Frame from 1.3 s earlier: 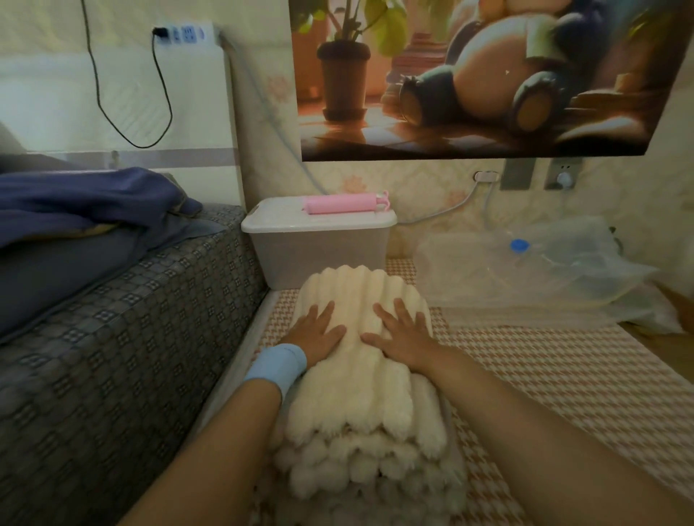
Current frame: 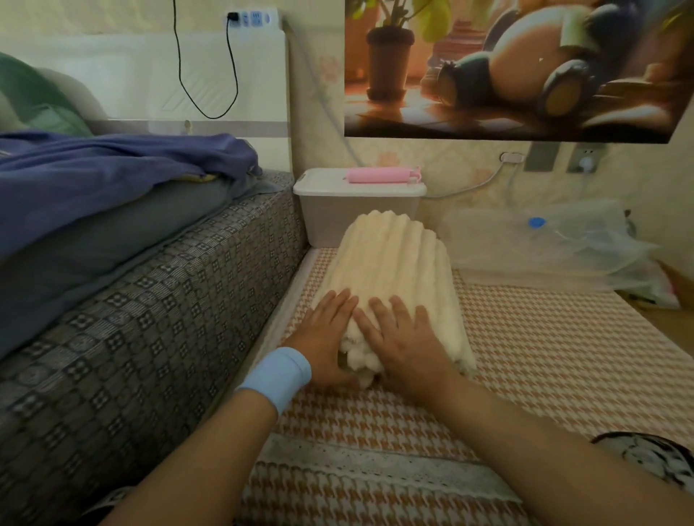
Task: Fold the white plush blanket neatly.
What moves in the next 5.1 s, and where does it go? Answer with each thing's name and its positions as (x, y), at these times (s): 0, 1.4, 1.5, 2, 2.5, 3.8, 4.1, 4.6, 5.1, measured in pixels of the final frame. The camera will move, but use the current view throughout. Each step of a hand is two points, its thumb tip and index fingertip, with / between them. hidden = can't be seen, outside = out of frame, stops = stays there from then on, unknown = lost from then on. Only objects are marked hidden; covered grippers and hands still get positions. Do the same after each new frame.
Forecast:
white plush blanket: (390, 293) (455, 265) (451, 285) (452, 312) (448, 326) (605, 346) (597, 353) (587, 356) (579, 341)
left hand: (365, 373)/(354, 296) (399, 273)/(408, 242) (374, 297)/(409, 273) (416, 291)/(412, 276) (451, 372)/(459, 289) (592, 286)/(593, 281) (603, 314)/(582, 271) (593, 304)/(546, 279) (535, 238)/(518, 231)
right hand: (370, 374)/(368, 314) (442, 303)/(442, 214) (442, 325)/(438, 228) (436, 346)/(440, 298) (506, 369)/(466, 278) (659, 307)/(656, 275) (621, 297)/(645, 271) (627, 309)/(634, 290) (590, 245)/(594, 250)

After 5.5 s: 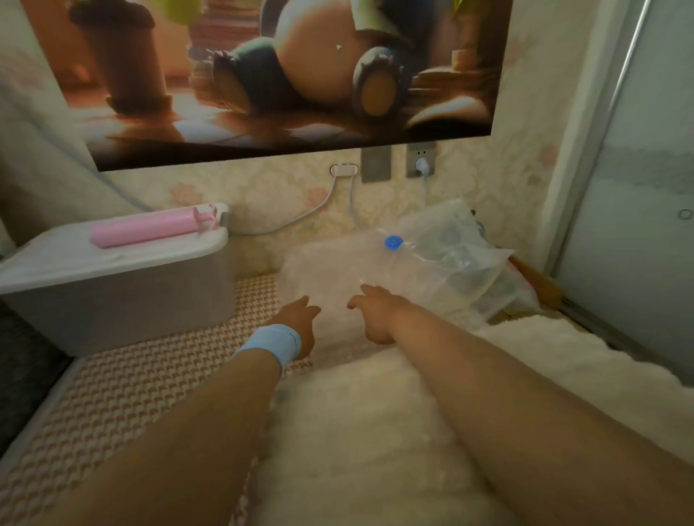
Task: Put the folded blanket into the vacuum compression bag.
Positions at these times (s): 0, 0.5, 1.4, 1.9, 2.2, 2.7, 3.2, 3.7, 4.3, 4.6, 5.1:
clear vacuum bag with blue valve: (380, 277) (379, 287) (457, 303) (524, 418) (527, 400) (515, 400) (497, 481) outside (360, 487) (337, 500) outside
left hand: (302, 328)/(317, 301) (310, 344)/(314, 325) (356, 454)/(360, 450) outside (216, 457)/(253, 372) (272, 412)/(264, 323) (72, 396)/(140, 345) outside outside outside outside
right hand: (377, 323)/(352, 301) (377, 338)/(362, 320) (436, 430)/(422, 442) (314, 525)/(353, 378) (358, 475)/(373, 368) (319, 375)/(316, 344) (231, 496)/(233, 434) outside/(214, 524) outside/(185, 514) outside/(148, 490) outside/(69, 465)

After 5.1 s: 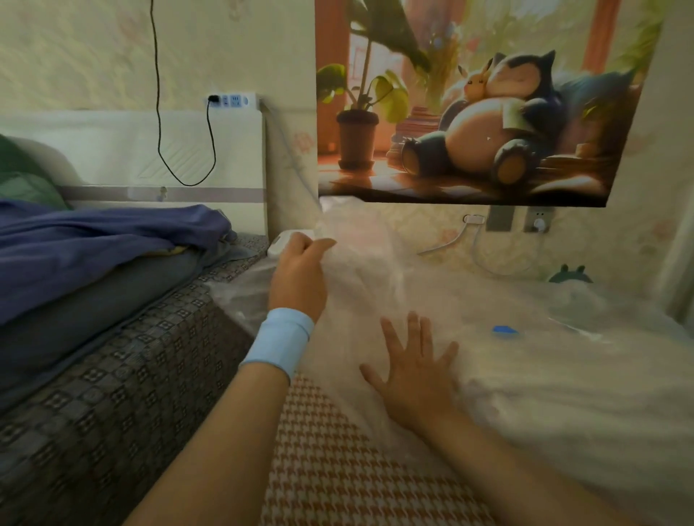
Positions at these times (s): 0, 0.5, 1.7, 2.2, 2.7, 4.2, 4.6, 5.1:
white plush blanket: (591, 418) (591, 418) (591, 418) (591, 418) (607, 403) (616, 367) (585, 395) (577, 388)
clear vacuum bag with blue valve: (445, 336) (342, 331) (302, 337) (309, 347) (315, 345) (314, 336) (311, 333) (317, 342)
left hand: (308, 264)/(326, 240) (312, 289)/(321, 265) (339, 380)/(337, 371) (387, 372)/(384, 361) (472, 419)/(451, 365) (429, 350)/(428, 325) (424, 318)/(429, 284) (461, 331)/(466, 287)
right hand: (363, 361)/(386, 315) (309, 301)/(329, 267) (357, 417)/(363, 385) (416, 345)/(411, 324) (489, 470)/(468, 367) (516, 355)/(544, 306) (489, 444)/(474, 382) (453, 378)/(457, 339)

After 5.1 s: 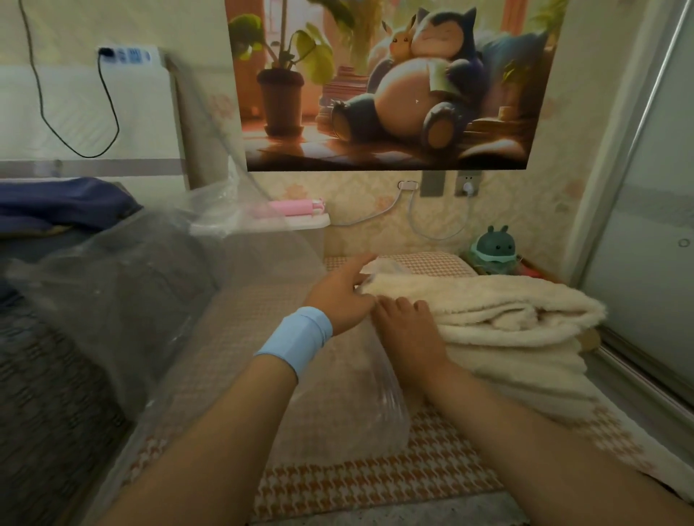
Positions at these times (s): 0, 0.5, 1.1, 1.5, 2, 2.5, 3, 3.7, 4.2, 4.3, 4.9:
white plush blanket: (477, 338) (460, 338) (402, 337) (397, 335) (356, 296) (346, 332) (326, 297) (304, 325) (313, 330) (332, 335) (425, 359)
clear vacuum bag with blue valve: (222, 320) (225, 327) (219, 326) (219, 325) (216, 315) (213, 330) (214, 315) (219, 317) (225, 308) (248, 295) (429, 296)
left hand: (369, 296)/(376, 253) (377, 305)/(378, 293) (383, 290)/(384, 283) (367, 291)/(369, 282) (357, 259)/(351, 246) (349, 295)/(356, 277) (364, 268)/(368, 249) (361, 315)/(343, 282) (364, 342)/(349, 298) (366, 345)/(362, 301) (411, 326)/(419, 297)
right hand: (368, 342)/(374, 305) (439, 390)/(423, 302) (361, 343)/(363, 335) (412, 365)/(415, 298) (366, 295)/(361, 295) (382, 386)/(396, 294) (370, 303)/(361, 283) (390, 284)/(375, 255) (389, 303)/(380, 305) (400, 301)/(394, 305) (449, 338)/(447, 328)

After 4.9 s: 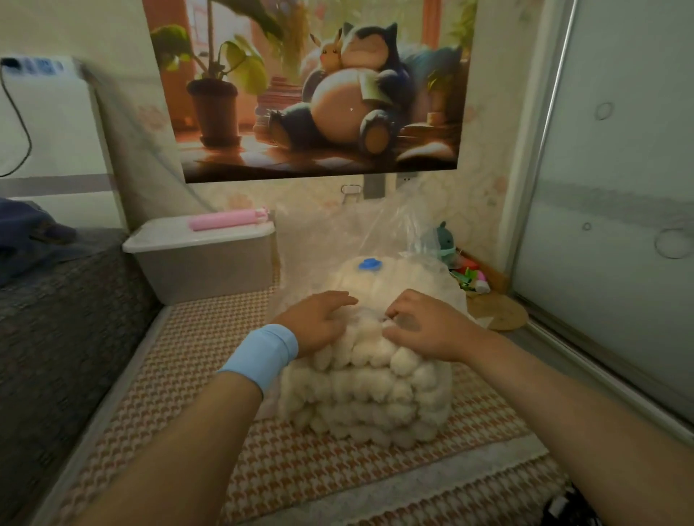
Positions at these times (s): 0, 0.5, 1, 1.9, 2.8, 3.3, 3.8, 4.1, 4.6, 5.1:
white plush blanket: (369, 352) (374, 328) (368, 319) (374, 308) (368, 299) (373, 282) (381, 283) (380, 284) (379, 282) (373, 252)
clear vacuum bag with blue valve: (363, 293) (372, 290) (362, 292) (378, 293) (363, 288) (359, 281) (374, 283) (371, 287) (373, 284) (367, 256)
left hand: (348, 323)/(356, 295) (374, 347)/(374, 303) (418, 397)/(434, 360) (410, 368)/(432, 353) (291, 382)/(303, 370) (326, 322)/(323, 311) (333, 347)/(343, 331) (333, 372)/(337, 343) (321, 349)/(334, 336) (335, 297)/(344, 297)
right hand: (381, 330)/(383, 321) (395, 358)/(380, 303) (455, 343)/(428, 302) (440, 327)/(433, 289) (367, 358)/(351, 346) (367, 344)/(360, 336) (386, 337)/(383, 331) (376, 347)/(380, 342) (370, 358)/(362, 316) (372, 306)/(370, 289)

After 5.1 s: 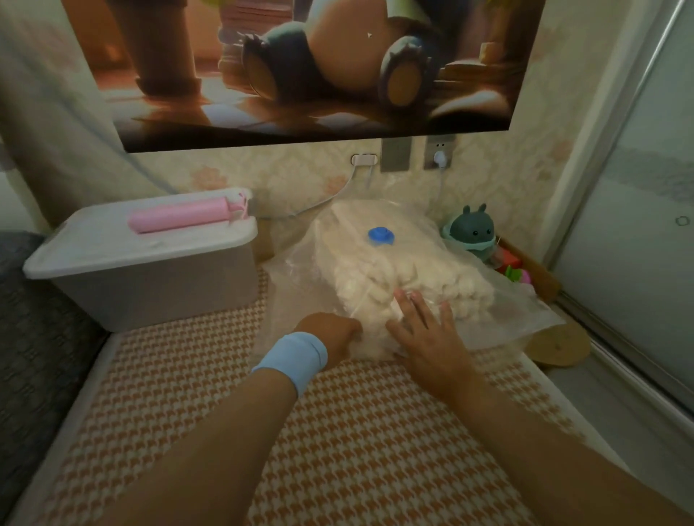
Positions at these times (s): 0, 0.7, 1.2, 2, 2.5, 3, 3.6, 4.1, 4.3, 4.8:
white plush blanket: (399, 271) (481, 39) hidden hidden hidden hidden hidden outside outside (337, 136)
clear vacuum bag with blue valve: (390, 277) outside hidden hidden hidden hidden hidden outside outside (383, 221)
left hand: (344, 343)/(356, 337) outside outside unknown
right hand: (395, 351)/(393, 325) outside/(484, 23) outside unknown

